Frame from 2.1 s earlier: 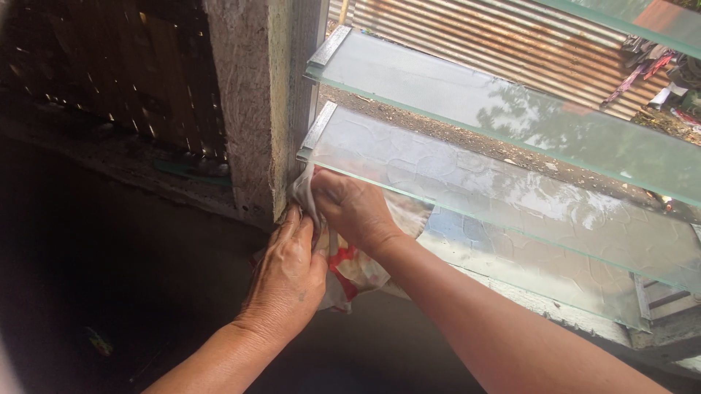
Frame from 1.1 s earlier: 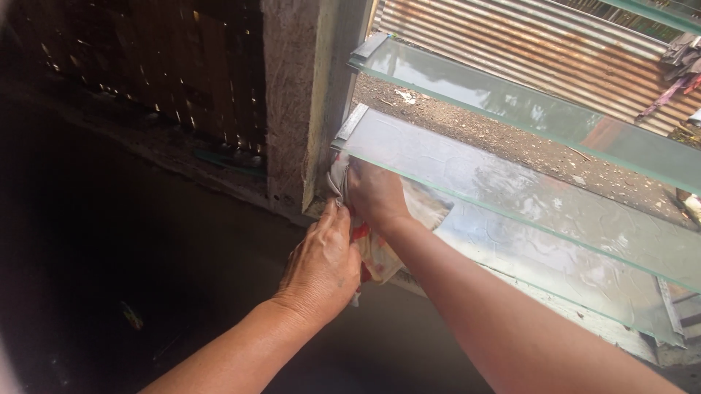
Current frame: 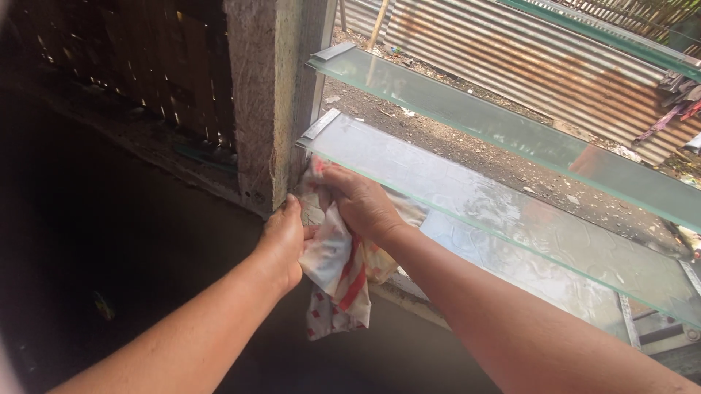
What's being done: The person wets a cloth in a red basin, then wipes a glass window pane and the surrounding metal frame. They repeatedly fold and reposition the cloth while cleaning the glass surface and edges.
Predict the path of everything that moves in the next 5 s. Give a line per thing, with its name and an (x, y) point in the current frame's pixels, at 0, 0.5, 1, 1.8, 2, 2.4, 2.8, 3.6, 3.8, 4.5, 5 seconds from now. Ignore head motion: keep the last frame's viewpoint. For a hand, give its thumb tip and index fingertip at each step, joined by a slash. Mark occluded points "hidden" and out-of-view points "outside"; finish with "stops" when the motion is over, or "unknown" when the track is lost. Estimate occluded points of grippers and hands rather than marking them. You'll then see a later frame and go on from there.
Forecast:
white cloth with red pattern: (342, 247) (336, 243) (344, 246) (343, 247) (352, 249) (359, 247) (381, 261) (469, 305) (493, 310) (497, 313) (486, 309)
left hand: (293, 197)/(308, 201) (298, 185)/(312, 194) (300, 185)/(312, 193) (307, 189)/(323, 195) (310, 189)/(326, 198) (305, 186)/(318, 195) (307, 185)/(315, 195) (480, 284)/(480, 225) (472, 286)/(473, 224) (468, 283)/(471, 224) (464, 285)/(471, 225)
right hand: (334, 188)/(318, 176) (337, 185)/(326, 173) (334, 189)/(322, 177) (336, 189)/(327, 176) (361, 190)/(350, 180) (374, 190)/(361, 178) (418, 218)/(414, 206) (519, 260)/(523, 244) (548, 274)/(535, 251) (545, 268)/(540, 256) (519, 264)/(521, 255)

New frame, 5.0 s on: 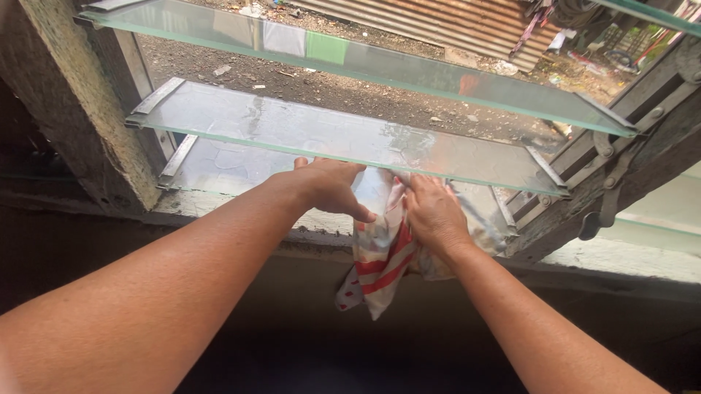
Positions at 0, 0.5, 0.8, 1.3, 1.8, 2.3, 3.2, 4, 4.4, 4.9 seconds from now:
white cloth with red pattern: (396, 241) (408, 238) (417, 247) (430, 246) (431, 248) (437, 246) (399, 245) (461, 251) (457, 247) (452, 245)
right hand: (412, 191)/(413, 182) (434, 199)/(429, 180) (412, 194)/(429, 188) (459, 193)/(462, 184) (456, 190)/(457, 183) (470, 194)/(467, 176) (427, 218)/(415, 196) (486, 205)/(482, 189) (478, 193)/(473, 185) (476, 190)/(471, 180)

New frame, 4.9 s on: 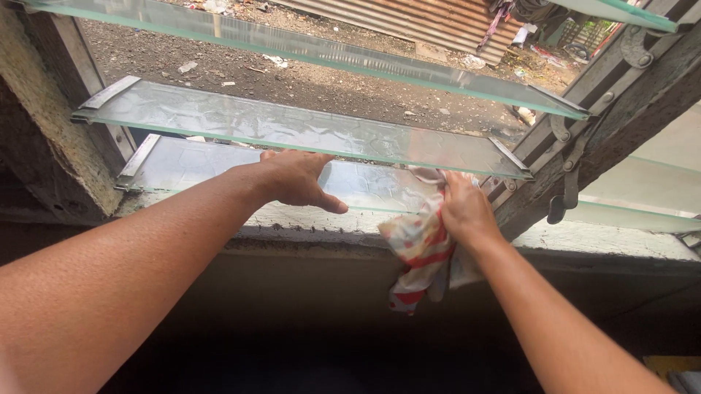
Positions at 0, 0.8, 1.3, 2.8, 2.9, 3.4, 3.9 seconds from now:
white cloth with red pattern: (427, 239) (427, 240) (433, 246) (417, 245) (426, 237) (425, 239) (467, 243)
left hand: (344, 214)/(332, 155) (341, 211)/(330, 153) (341, 211)/(327, 153) (453, 167)/(443, 191) (443, 170)/(457, 186) (397, 164)/(410, 169) (493, 194)/(487, 185)
right hand: (448, 184)/(443, 175) (446, 208)/(444, 189) (468, 211)/(462, 199) (449, 204)/(433, 186) (481, 200)/(468, 191) (503, 219)/(499, 227) (511, 207)/(497, 223)

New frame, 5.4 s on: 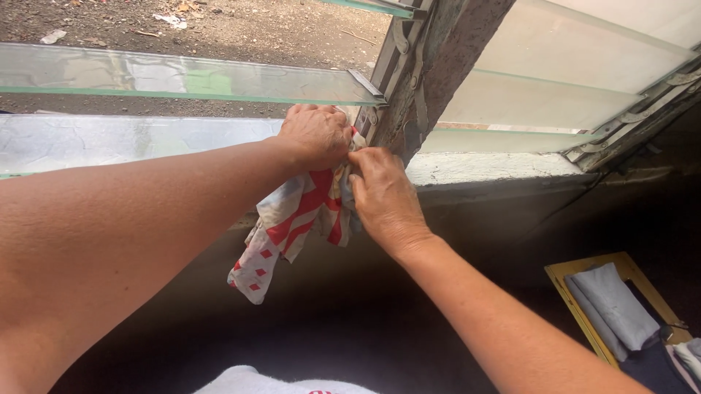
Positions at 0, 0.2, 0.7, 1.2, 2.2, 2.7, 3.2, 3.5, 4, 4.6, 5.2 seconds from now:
white cloth with red pattern: (307, 199) (306, 199) (303, 201) (299, 200) (292, 199) (297, 197) (298, 203) (298, 206) (308, 221) (323, 204) (318, 220)
left hand: (352, 130)/(339, 129) (352, 132)/(339, 133) (347, 125)/(336, 132) (344, 138)/(336, 132) (338, 130)/(326, 130) (349, 133)/(332, 134) (349, 135)/(332, 136) (348, 133)/(329, 133) (350, 160)/(342, 155) (366, 148)/(354, 140) (355, 146)/(345, 123)
right hand: (350, 176)/(352, 155) (354, 172)/(352, 159) (343, 182)/(347, 154) (344, 191)/(346, 156) (336, 195)/(338, 149) (337, 197)/(339, 155) (340, 197)/(337, 158) (341, 193)/(336, 160) (344, 187)/(340, 159) (342, 192)/(346, 172) (341, 187)/(341, 163)

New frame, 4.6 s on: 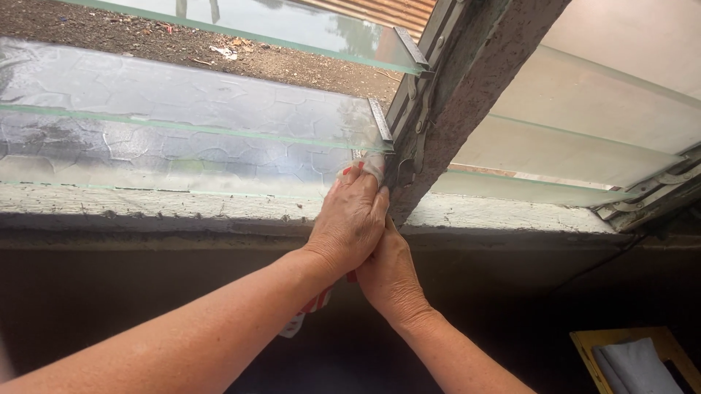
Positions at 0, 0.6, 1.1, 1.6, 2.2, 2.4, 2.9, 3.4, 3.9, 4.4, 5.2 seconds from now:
white cloth with red pattern: (334, 241) (330, 254) (326, 246) (324, 258) (320, 248) (318, 251) (337, 261) (333, 272) (330, 267) (331, 265) (336, 255)
left hand: (382, 191)/(372, 181) (373, 186)/(366, 162) (376, 189)/(369, 181) (368, 187)/(367, 172) (359, 184)/(353, 165) (364, 184)/(358, 161) (372, 210)/(367, 198) (368, 215)/(364, 186) (366, 217)/(363, 193) (369, 208)/(366, 192) (355, 176)/(378, 168)
right hand: (354, 232)/(360, 212) (353, 227)/(356, 203) (357, 229)/(354, 195) (359, 221)/(356, 201) (363, 222)/(355, 207) (359, 215)/(352, 205) (372, 222)/(359, 211) (372, 221)/(359, 212) (375, 222)/(359, 213) (375, 216)/(361, 211) (381, 199)/(367, 195)

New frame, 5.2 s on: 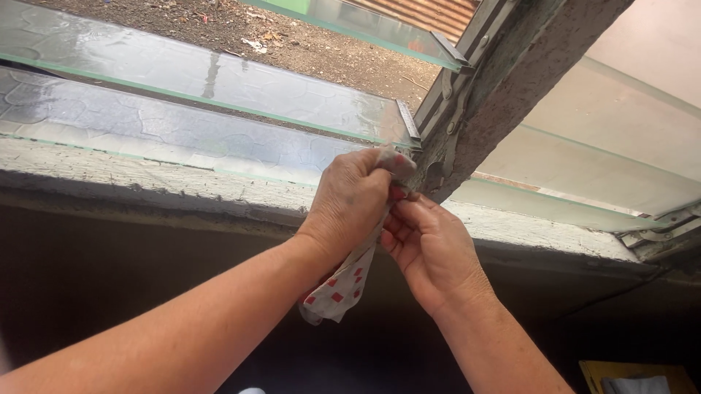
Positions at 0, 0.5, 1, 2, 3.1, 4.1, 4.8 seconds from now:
white cloth with red pattern: (353, 252) (342, 246) (337, 238) (333, 241) (329, 223) (338, 206) (331, 211)
left hand: (380, 173)/(404, 167) (412, 175)/(416, 157) (404, 169)/(418, 157) (417, 183)/(420, 148) (404, 173)/(411, 158) (407, 122)/(400, 119) (407, 127)/(408, 134)
right hand: (404, 200)/(389, 194) (407, 183)/(390, 178) (406, 184)/(390, 177) (406, 174)/(389, 180) (404, 173)/(384, 172) (411, 164)/(394, 151) (398, 174)/(381, 165)

